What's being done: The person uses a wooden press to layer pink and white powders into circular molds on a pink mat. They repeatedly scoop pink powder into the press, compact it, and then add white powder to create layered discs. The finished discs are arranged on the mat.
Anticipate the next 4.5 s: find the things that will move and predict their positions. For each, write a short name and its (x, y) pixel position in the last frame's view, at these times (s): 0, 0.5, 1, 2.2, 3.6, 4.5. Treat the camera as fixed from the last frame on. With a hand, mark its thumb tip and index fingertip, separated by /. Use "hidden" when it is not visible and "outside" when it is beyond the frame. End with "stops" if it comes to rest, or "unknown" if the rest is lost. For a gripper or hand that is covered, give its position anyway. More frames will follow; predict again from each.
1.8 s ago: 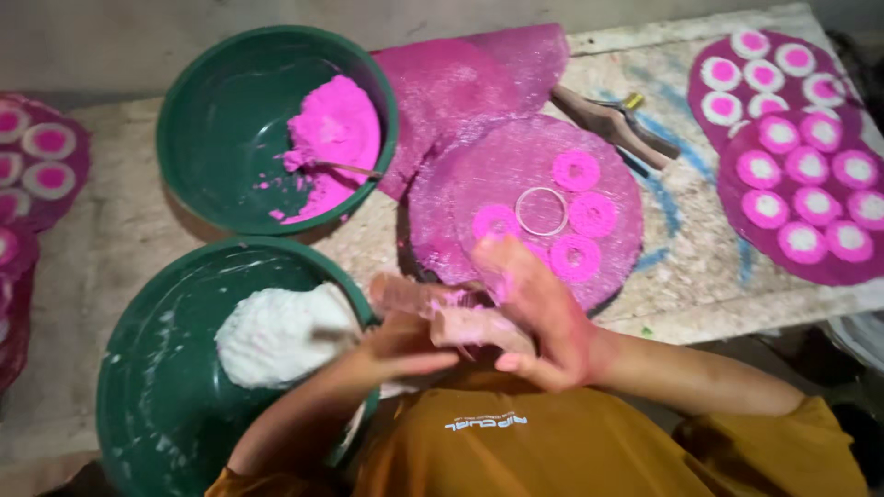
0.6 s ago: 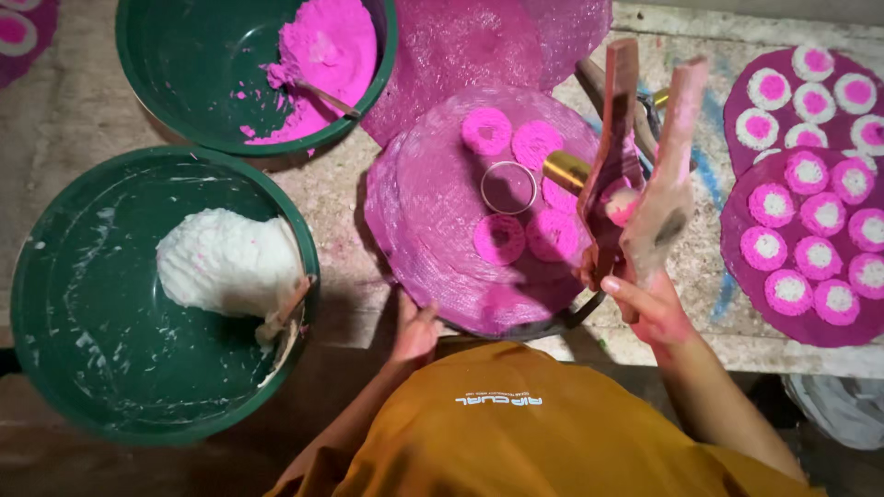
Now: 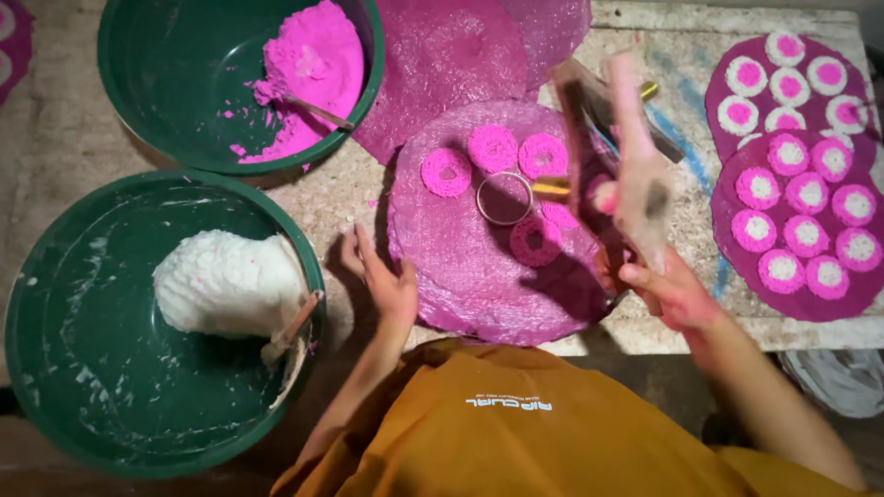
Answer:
pink-stained wooden press with brass nozzle: (615, 179) (541, 162) (510, 158) (572, 128) (688, 197) (488, 202)
thin white ring mold: (504, 197) (504, 197) (504, 197) (504, 197) (456, 210) hidden
left hand: (406, 250)/(365, 216) (420, 74)/(464, 72) (408, 97)/(425, 104) (472, 104)/(498, 106) (459, 243)/(449, 161) (350, 141)/(402, 147)
right hand: (631, 265)/(603, 236) (600, 174)/(576, 230) (549, 171)/(561, 221) (613, 147)/(610, 170) (724, 262)/(651, 255) (533, 202)/(540, 249)

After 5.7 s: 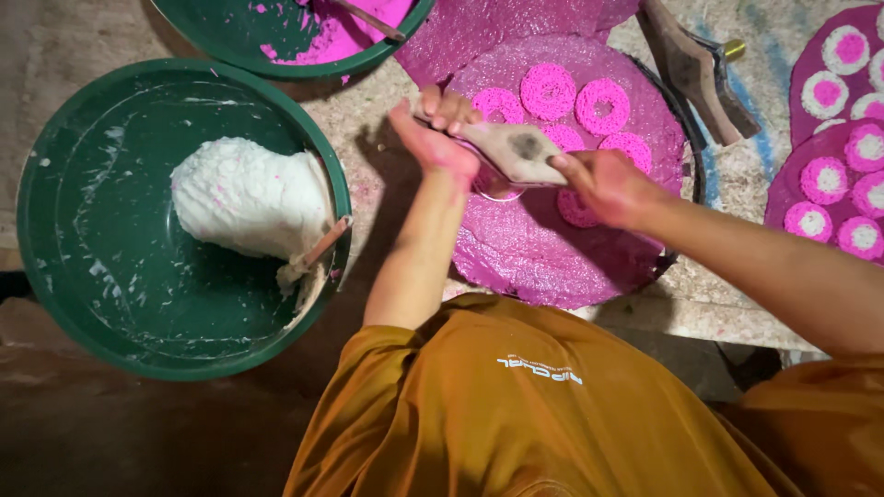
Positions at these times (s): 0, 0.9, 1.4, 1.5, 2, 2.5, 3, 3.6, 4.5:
pink-stained wooden press with brass nozzle: (514, 152) (723, 159) (701, 174) (633, 202) (421, 431) (101, 316) outside outside (162, 20)
thin white ring mold: (497, 177) (524, 212) (520, 231) (512, 229) stops
wooden spatula with pink dough: (367, 19) (367, 19) (367, 19) (367, 19) (367, 19) (367, 19) outside (325, 38) (307, 14)
left hand: (403, 100)/(432, 115) (536, 249)/(516, 166) (539, 274)/(541, 182) (546, 270)/(535, 175) (394, 435)/(418, 381) (132, 355)/(171, 312) (126, 40)/(137, 27) outside (202, 64)/(186, 26)
right hand: (555, 159)/(569, 183) (751, 223)/(685, 228) (710, 250)/(668, 251) (642, 266)/(632, 256) (489, 487)/(497, 380) (356, 348)/(409, 296) outside (328, 23)/(329, 32) (221, 38)/(193, 20)

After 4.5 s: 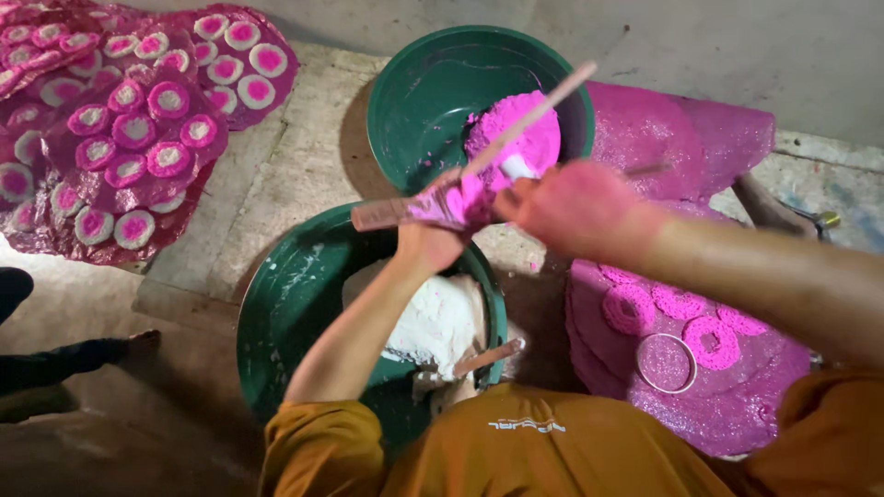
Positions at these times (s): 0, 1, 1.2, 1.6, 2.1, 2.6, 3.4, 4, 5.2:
pink-stained wooden press with brass nozzle: (470, 186) (427, 163) (405, 151) (402, 134) (519, 147) (666, 353) outside outside (830, 331)
round tray with pink mat: (684, 331) (684, 331) (684, 331) (684, 331) (684, 331) (684, 331) (711, 329) (728, 323) (770, 324)
wooden spatula with pink dough: (566, 186) (458, 179) (464, 224) (463, 201) (517, 165) (572, 127) stops
left hand: (492, 217)/(480, 190) (444, 188)/(414, 152) (431, 174)/(413, 145) (408, 138)/(366, 109) (479, 224)/(497, 197) (584, 345)/(584, 314) (637, 370)/(583, 319) (645, 318)/(638, 293) (609, 247)/(636, 252)
right hand: (544, 211)/(517, 196) (517, 233)/(488, 182) (522, 264)/(503, 231) (507, 239)/(491, 207) (563, 113)/(539, 45) (671, 376)/(686, 364) outside outside (801, 322)/(783, 364)

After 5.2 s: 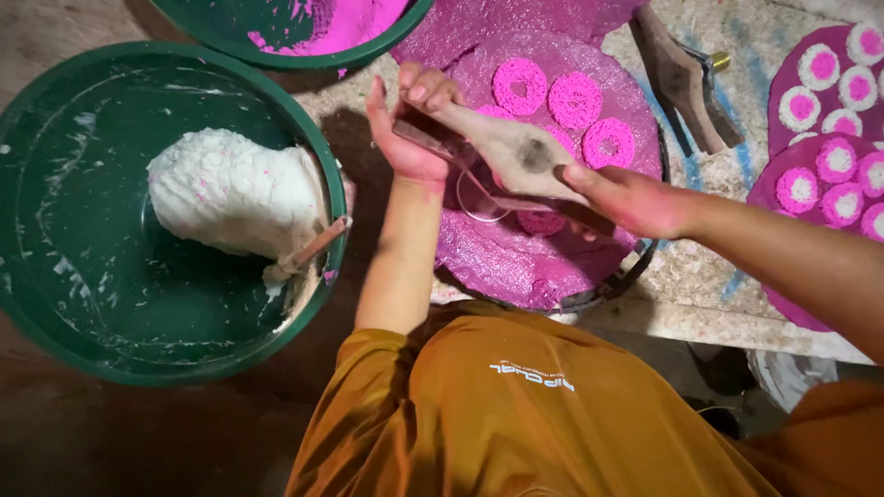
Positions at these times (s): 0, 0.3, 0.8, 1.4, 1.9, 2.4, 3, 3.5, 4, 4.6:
pink-stained wooden press with brass nozzle: (514, 159) (504, 167) (497, 152) (570, 111) (719, 97) outside outside stops
white-stained wooden press with brass nozzle: (684, 80) (684, 80) (684, 80) (684, 80) (684, 80) (684, 80) (678, 79) (564, 147) (515, 166) (538, 151)
thin white ring mold: (485, 195) (485, 195) (485, 195) (485, 195) (491, 184) (392, 252) (377, 250) hidden hidden (361, 237)
left hand: (374, 82)/(404, 88) (378, 97)/(400, 106) (369, 71)/(391, 83) (446, 86)/(477, 70) (505, 212)/(465, 140) (417, 280)/(354, 237) (392, 253)/(358, 221) (472, 78)/(487, 44) (442, 73)/(447, 103) (451, 127)/(464, 128)
right hand: (574, 168)/(568, 216) (553, 181)/(567, 230) (536, 175)/(539, 185) (625, 140)/(617, 150) (784, 154)/(690, 157) (570, 6)/outside (669, 117)/(711, 89) (618, 156)/(604, 204) (552, 183)/(552, 192) (577, 172)/(580, 192)

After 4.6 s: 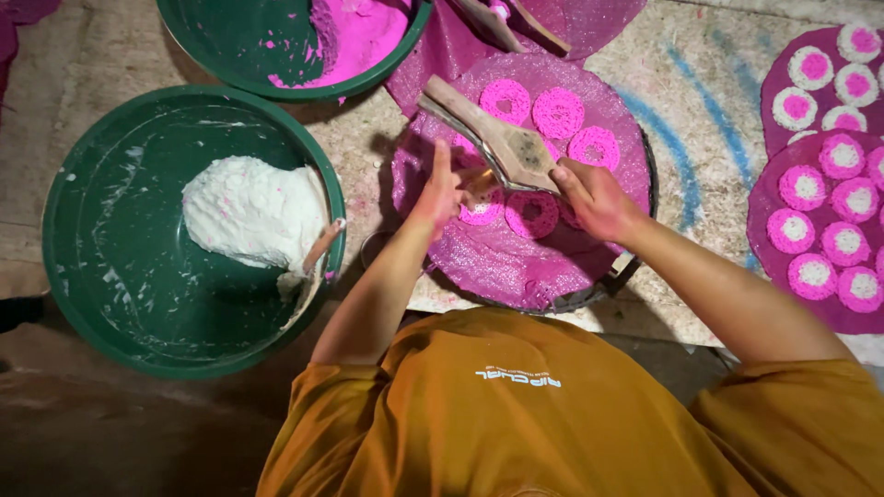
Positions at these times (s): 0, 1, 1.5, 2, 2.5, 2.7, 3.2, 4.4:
white-stained wooden press with brass nozzle: (514, 152) (398, 411) (161, 396) outside outside outside outside outside
wooden spatula with white dough: (318, 251) (318, 251) (318, 251) (318, 251) (299, 247) (277, 193) (131, 66) (179, 184)
left hand: (445, 145)/(461, 147) (420, 382)/(438, 353) (208, 341)/(236, 330) (166, 268)/(196, 244) (127, 260)/(123, 228) (103, 275)/(99, 240) (97, 263)/(120, 234) (125, 184)/(106, 148)
right hand: (558, 170)/(568, 191) (473, 385)/(461, 300) (301, 373)/(334, 342) (197, 101)/(130, 62) (311, 245)/(317, 239) (316, 187)/(303, 172) (218, 68)/(155, 47) (247, 203)/(245, 181)

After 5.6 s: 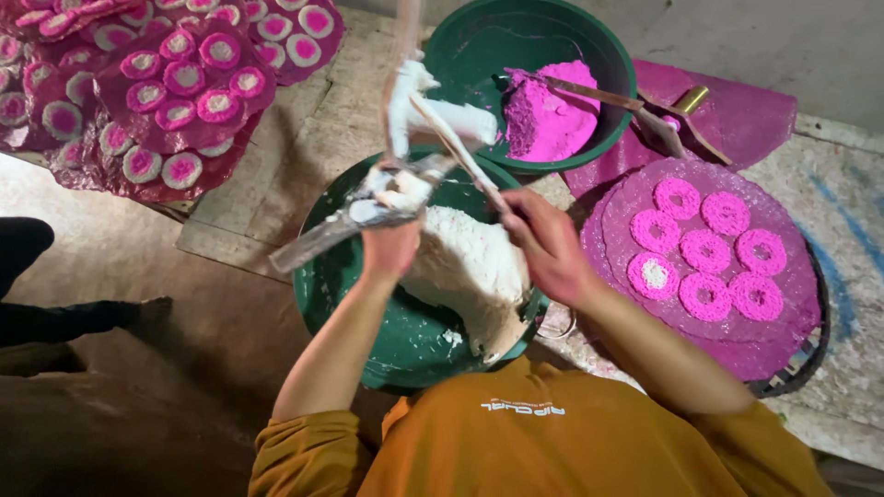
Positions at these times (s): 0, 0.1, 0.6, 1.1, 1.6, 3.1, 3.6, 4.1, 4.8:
white-stained wooden press with brass nozzle: (394, 166) (415, 176) (409, 170) (385, 166) (391, 165) (404, 180) (436, 151) (394, 165) (426, 169)
wooden spatula with white dough: (463, 156) (427, 155) (414, 147) (464, 166) (468, 210) (522, 137) (501, 165) (503, 222) (473, 227)
left hand: (426, 198)/(411, 176) (440, 204)/(423, 176) (431, 199)/(412, 170) (400, 183)/(383, 148) (429, 198)/(397, 149) (410, 249)/(412, 209) (457, 207)/(454, 185) (419, 188)/(394, 144) (442, 195)/(399, 144)
right hand: (506, 221)/(499, 212) (473, 221)/(471, 218) (497, 232)/(471, 175) (529, 220)/(511, 183) (509, 245)/(487, 217) (594, 158)/(559, 133) (528, 198)/(520, 161) (545, 248)/(528, 217) (503, 254)/(486, 218)

